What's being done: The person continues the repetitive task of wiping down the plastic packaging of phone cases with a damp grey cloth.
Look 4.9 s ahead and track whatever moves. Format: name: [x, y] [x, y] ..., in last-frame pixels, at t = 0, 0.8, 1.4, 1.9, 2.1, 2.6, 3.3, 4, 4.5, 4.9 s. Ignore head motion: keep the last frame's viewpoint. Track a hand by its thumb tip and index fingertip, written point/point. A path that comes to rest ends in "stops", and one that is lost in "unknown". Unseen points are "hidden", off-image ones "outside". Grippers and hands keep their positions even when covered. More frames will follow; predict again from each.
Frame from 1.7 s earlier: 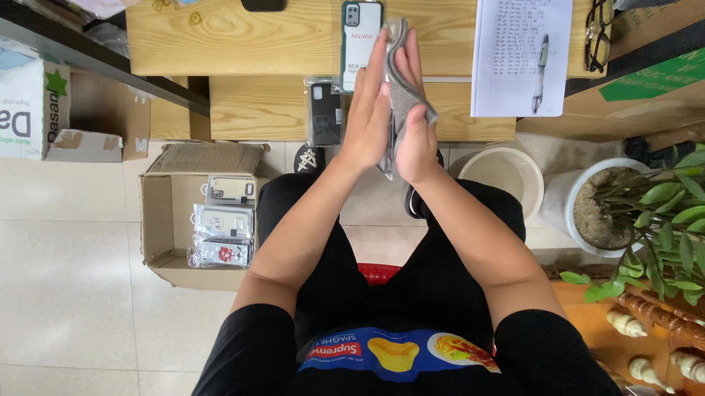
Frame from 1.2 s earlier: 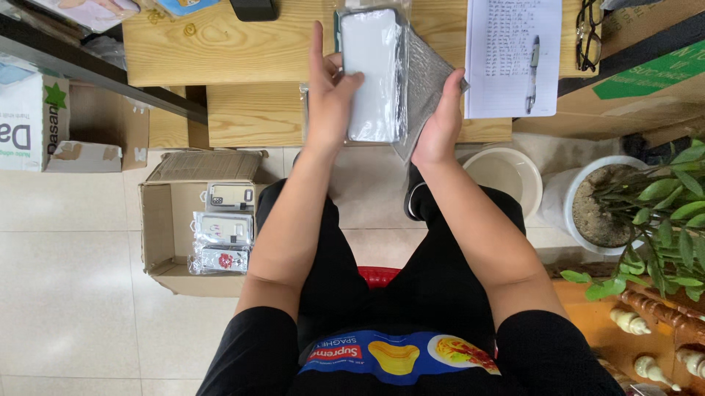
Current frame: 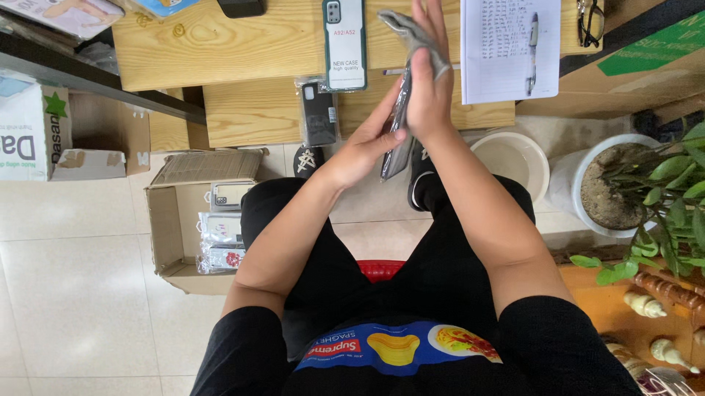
grey Adidas phone case in clear plastic packaging: [400, 119] [377, 43] [356, 153] [353, 130] [351, 121] [359, 125] [361, 164] [350, 116] [366, 138] [350, 99]
grey cloth: [419, 42] [373, 84] [359, 87] [361, 102] [373, 86] [407, 60] [366, 88] [407, 79] [393, 66] [404, 73]
left hand: [406, 137]/[404, 85] [364, 104]/[367, 66] [371, 112]/[382, 90] [373, 123]/[377, 104] [360, 127]/[372, 124] [360, 120]/[366, 57] [364, 128]/[363, 133] [348, 111]/[347, 46] [366, 132]/[375, 66] [342, 75]/[339, 51]
right hand: [422, 56]/[415, 8] [361, 121]/[365, 67] [361, 140]/[335, 88] [340, 154]/[315, 119] [366, 103]/[353, 74] [407, 81]/[404, 43] [354, 134]/[331, 99] [428, 75]/[418, 39] [392, 77]/[391, 39] [431, 74]/[418, 57]

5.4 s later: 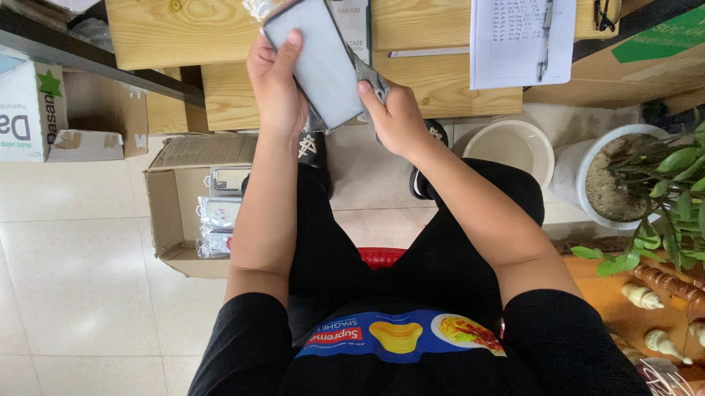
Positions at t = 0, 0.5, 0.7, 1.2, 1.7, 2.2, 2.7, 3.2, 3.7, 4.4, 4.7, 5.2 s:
grey Adidas phone case in clear plastic packaging: [317, 61] [305, 47] [315, 46] [316, 41] [369, 72] [346, 62] [380, 80] [368, 31] [398, 101] [350, 58] [354, 32] [416, 93]
grey cloth: [370, 82] [376, 82] [386, 78] [361, 69] [428, 37] [373, 65] [435, 48] [362, 90] [409, 38] [404, 69] [353, 90] [432, 19]
left hand: [296, 38]/[295, 23] [262, 27]/[268, 8] [341, 67]/[336, 33] [327, 56]/[341, 46] [371, 88]/[383, 76] [354, 79]/[350, 49] [382, 96]/[383, 60] [316, 57]/[352, 55] [410, 119]/[411, 60] [309, 43]/[349, 34] [330, 50]/[377, 28] [413, 105]/[412, 56]
right hand: [364, 89]/[378, 114] [393, 67]/[394, 81] [407, 59]/[396, 58] [363, 99]/[360, 59] [459, 24]/[449, 21] [372, 94]/[376, 42] [466, 24]/[466, 34] [335, 142]/[329, 87] [414, 62]/[419, 4] [385, 114]/[380, 52] [341, 141]/[329, 86] [448, 27]/[418, 32]

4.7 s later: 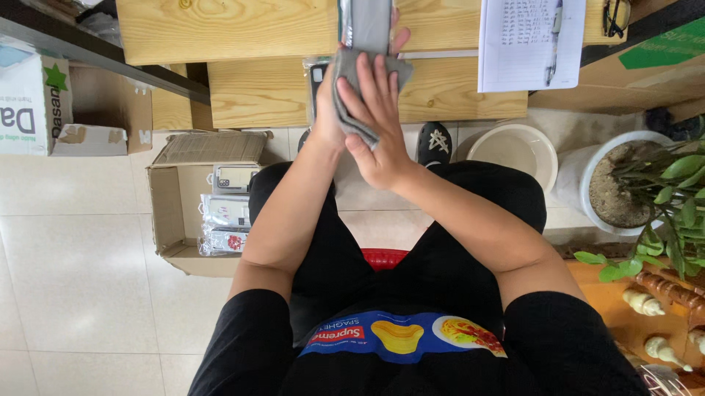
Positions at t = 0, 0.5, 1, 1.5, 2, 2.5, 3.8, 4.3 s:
grey Adidas phone case in clear plastic packaging: [367, 33] [428, 94] [329, 41] [385, 86] [354, 50] [354, 24] [351, 39] [393, 56]
grey cloth: [367, 90] [446, 21] [358, 118] [410, 55] [423, 55] [372, 85] [396, 88] [449, 44]
left hand: [343, 49]/[390, 29] [425, 106]/[425, 58] [314, 33]/[300, 4] [377, 77]/[364, 29] [335, 41]/[342, 33] [305, 37]/[359, 20] [334, 45]/[340, 20] [367, 57]/[372, 41]
right hand: [353, 141]/[343, 86] [463, 29]/[431, 34] [371, 157]/[352, 107] [412, 86]/[411, 39] [461, 50]/[448, 34] [341, 140]/[333, 89] [403, 92]/[391, 45] [487, 33]/[482, 26]

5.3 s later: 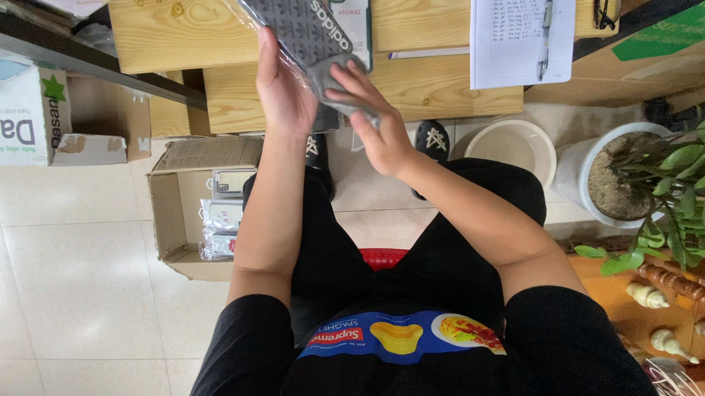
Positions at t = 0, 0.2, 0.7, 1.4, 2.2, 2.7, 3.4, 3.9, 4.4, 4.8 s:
grey Adidas phone case in clear plastic packaging: [303, 27] [307, 26] [314, 20] [304, 23] [310, 51] [375, 142] [380, 124] [361, 148] [361, 151] [367, 110]
grey cloth: [339, 86] [373, 88] [374, 102] [373, 110] [353, 89] [404, 62] [415, 58] [372, 79] [379, 74] [406, 66]
left hand: [266, 36]/[283, 8] [281, 38]/[298, 11] [348, 57]/[351, 68] [342, 59]/[337, 86] [279, 44]/[324, 17] [373, 87]/[411, 73] [405, 128]/[413, 77] [385, 101]/[394, 95] [385, 103]/[392, 76] [358, 116]/[370, 42]
right hand: [354, 114]/[327, 97] [417, 69]/[385, 61] [403, 86]/[387, 55] [392, 96]/[382, 79] [331, 140]/[335, 112] [374, 108]/[374, 47] [433, 87]/[397, 45] [361, 135]/[342, 85] [357, 129]/[336, 83] [409, 55]/[402, 31]

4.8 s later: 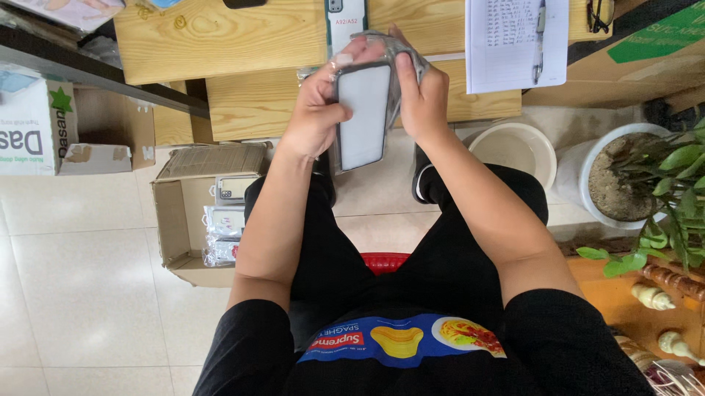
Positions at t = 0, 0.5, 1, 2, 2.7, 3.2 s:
grey Adidas phone case in clear plastic packaging: [362, 114] [363, 130] [377, 123] [376, 119] [299, 65] [346, 38]
grey cloth: [401, 72] [375, 64] [407, 55] [400, 48] [387, 118] [424, 74]
left hand: [354, 121]/[364, 49] [361, 115]/[373, 78] [364, 133]/[398, 65] [363, 74]/[387, 64] [284, 58]/[287, 47] [332, 28]/[324, 7]
right hand: [403, 61]/[396, 37] [372, 102]/[363, 61] [419, 43]/[411, 71] [380, 108]/[360, 48] [383, 89]/[408, 122] [433, 47]/[456, 88]

